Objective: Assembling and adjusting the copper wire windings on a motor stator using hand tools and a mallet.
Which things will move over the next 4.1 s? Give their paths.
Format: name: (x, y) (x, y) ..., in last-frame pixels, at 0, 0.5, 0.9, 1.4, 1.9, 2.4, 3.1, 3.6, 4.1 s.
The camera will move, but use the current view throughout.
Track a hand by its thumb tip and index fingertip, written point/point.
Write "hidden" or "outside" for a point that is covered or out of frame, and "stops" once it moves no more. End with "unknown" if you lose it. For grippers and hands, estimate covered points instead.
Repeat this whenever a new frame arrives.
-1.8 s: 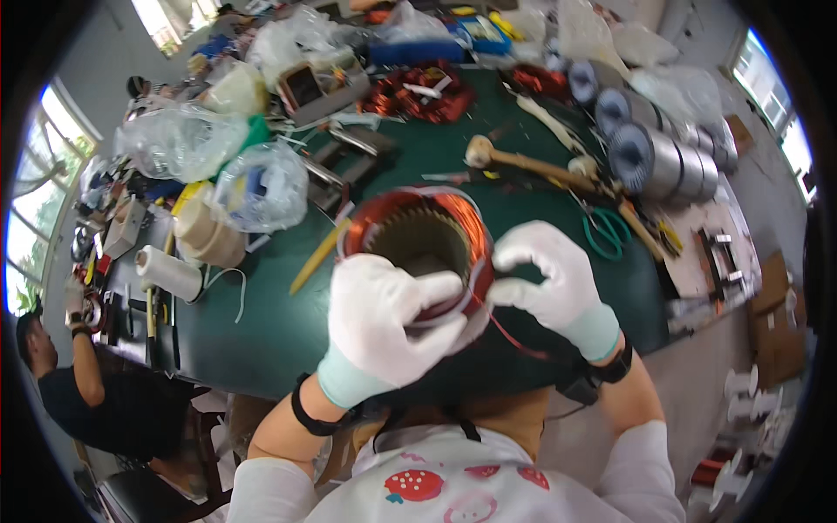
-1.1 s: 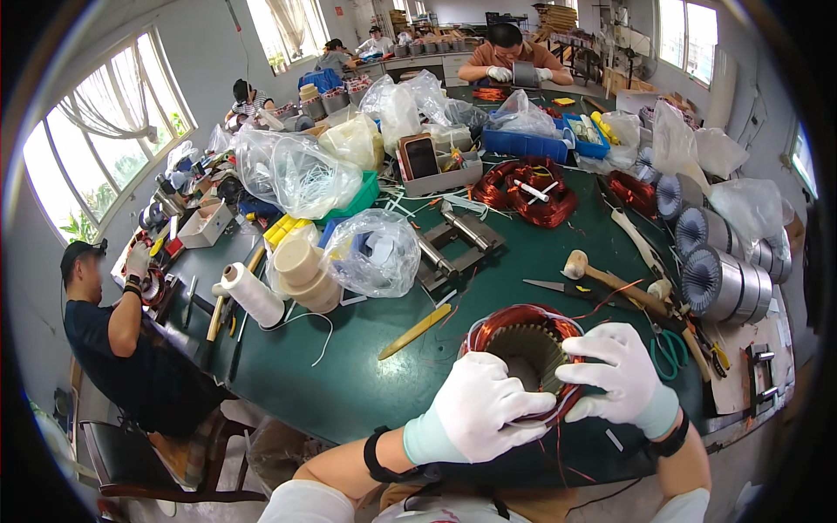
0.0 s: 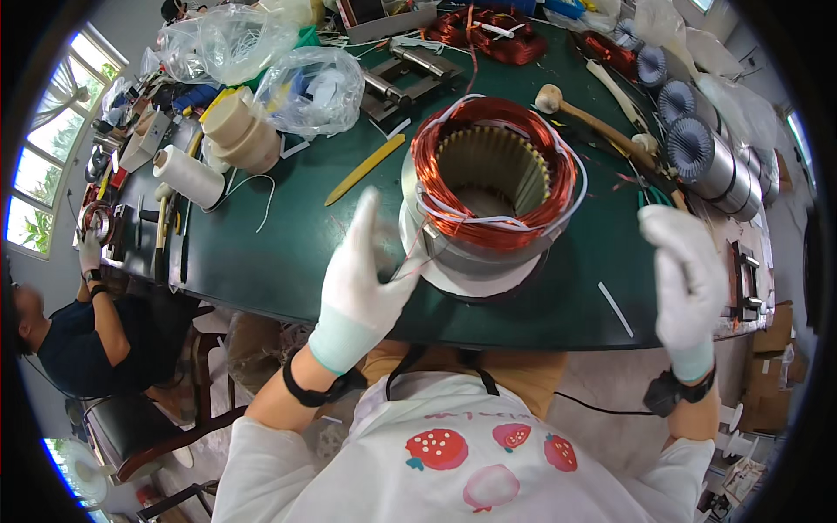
left hand: (427, 269)/(394, 204) (486, 413)/(478, 373) (482, 258)/(498, 210) (412, 288)/(417, 257) (487, 120)/(496, 142) (448, 262)/(471, 207) (471, 269)/(466, 228) (478, 277)/(468, 226) (478, 277)/(471, 231)
right hand: (662, 250)/(646, 225) (494, 267)/(497, 203) (527, 263)/(521, 212) (661, 222)/(644, 184) (478, 260)/(480, 216) (493, 268)/(498, 227) (520, 270)/(519, 231) (527, 270)/(525, 230) (537, 267)/(535, 223)

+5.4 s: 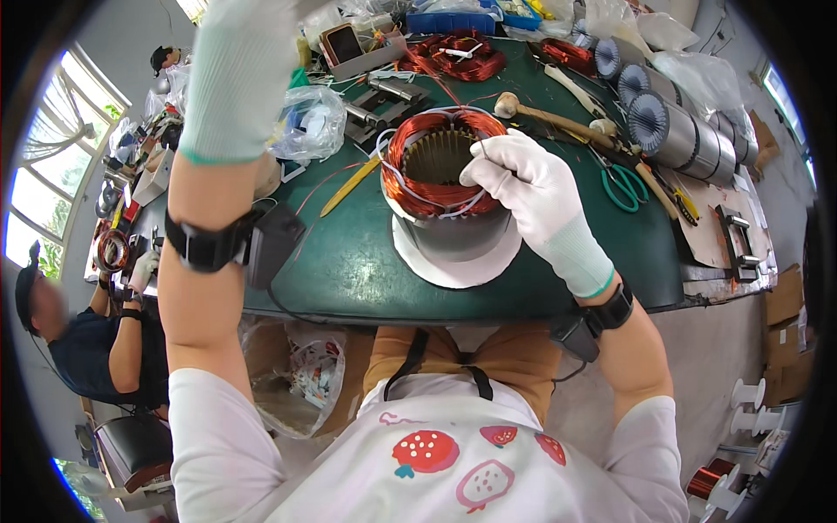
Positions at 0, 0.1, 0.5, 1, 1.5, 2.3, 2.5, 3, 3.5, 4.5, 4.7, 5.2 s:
beige stepped plastic cylinder: (265, 173) (265, 173) (265, 173) (265, 173) (265, 173) (265, 173) (265, 173) (265, 173) (265, 173) (265, 173) (265, 173) (252, 157)
left hand: outside outside (477, 205)/(471, 186) (446, 123)/(456, 108) (387, 137)/(393, 118) (393, 208)/(397, 196) (400, 201)/(403, 194) (350, 129)/(359, 133) (222, 130)/(217, 113) unknown
right hand: (477, 169)/(473, 178) (480, 165)/(473, 175) (499, 144)/(478, 141) (495, 101)/(460, 98) (483, 128)/(458, 131) (438, 182)/(428, 182) (445, 177)/(435, 175) (432, 180)/(423, 184) (497, 118)/(469, 123) (342, 156)/(343, 150) (353, 108)/(355, 134) (383, 104)/(380, 130)

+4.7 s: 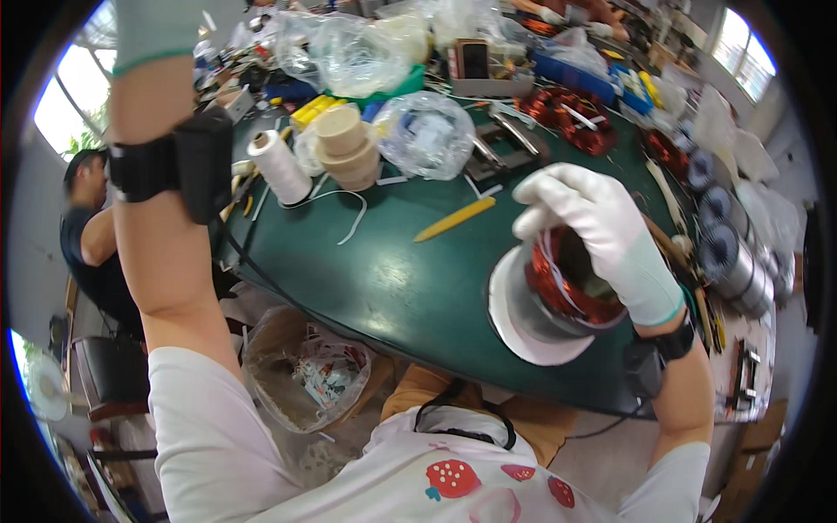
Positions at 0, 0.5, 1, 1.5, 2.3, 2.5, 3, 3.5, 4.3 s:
motor stator with copper windings: (569, 281) (552, 269) (547, 271) (547, 269) (558, 279) (562, 280) (570, 282) (563, 282) (557, 289)
beige stepped plastic cylinder: (347, 146) (357, 146) (391, 147) stops
thin white insulating sleeve: hidden hidden hidden hidden hidden (352, 102) (485, 194) (413, 76) (396, 68)
left hand: outside (370, 142)/(346, 112) (352, 117)/(345, 107) (331, 149)/(334, 149) (323, 133)/(320, 131) (350, 107)/(351, 111) (500, 209)/(500, 205) (410, 79)/(434, 78) (385, 68)/(409, 63)
right hand: (543, 181)/(523, 201) (565, 187)/(543, 204) (570, 188)/(548, 209) (562, 194)/(537, 213) (549, 197)/(526, 214) (546, 193)/(523, 204) (537, 190)/(519, 184) (515, 206)/(498, 198) (519, 209)/(498, 194)

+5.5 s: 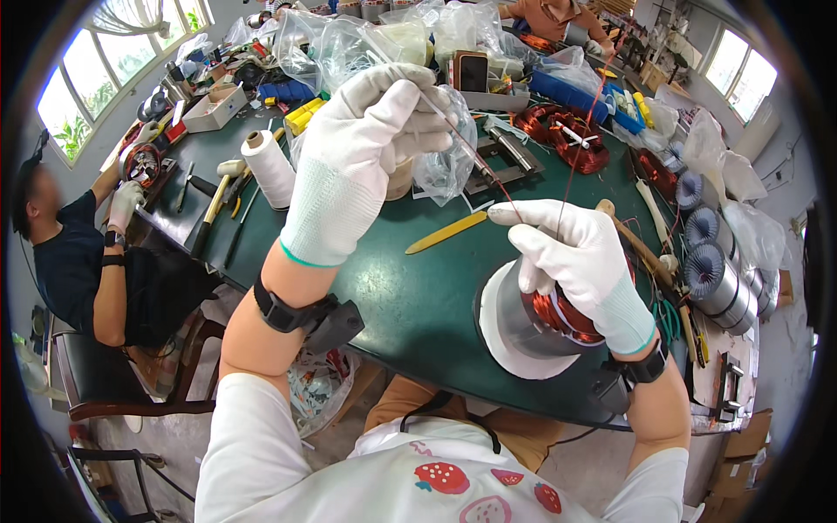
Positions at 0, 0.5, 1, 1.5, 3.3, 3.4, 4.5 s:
motor stator with copper windings: (555, 307) (555, 309) (562, 301) (583, 298) (560, 291) (559, 291) (579, 289)
thin white insulating sleeve: (403, 75) (442, 107) (510, 241) (520, 252) (520, 252) (520, 252) hidden
thin white insulating sleeve: hidden hidden hidden (388, 118) (321, 116) (321, 117) (438, 253)
left hand: (396, 81)/(428, 79) (462, 128)/(481, 131) (495, 250)/(509, 238) (381, 126)/(414, 118) (292, 116)/(331, 87) (292, 117)/(331, 87) (401, 229)/(453, 215)
right hand: (514, 234)/(496, 218) (512, 230)/(500, 227) (541, 254)/(531, 238) (598, 287)/(575, 213) (521, 327)/(481, 282) (521, 326)/(481, 282) (477, 289)/(473, 289)

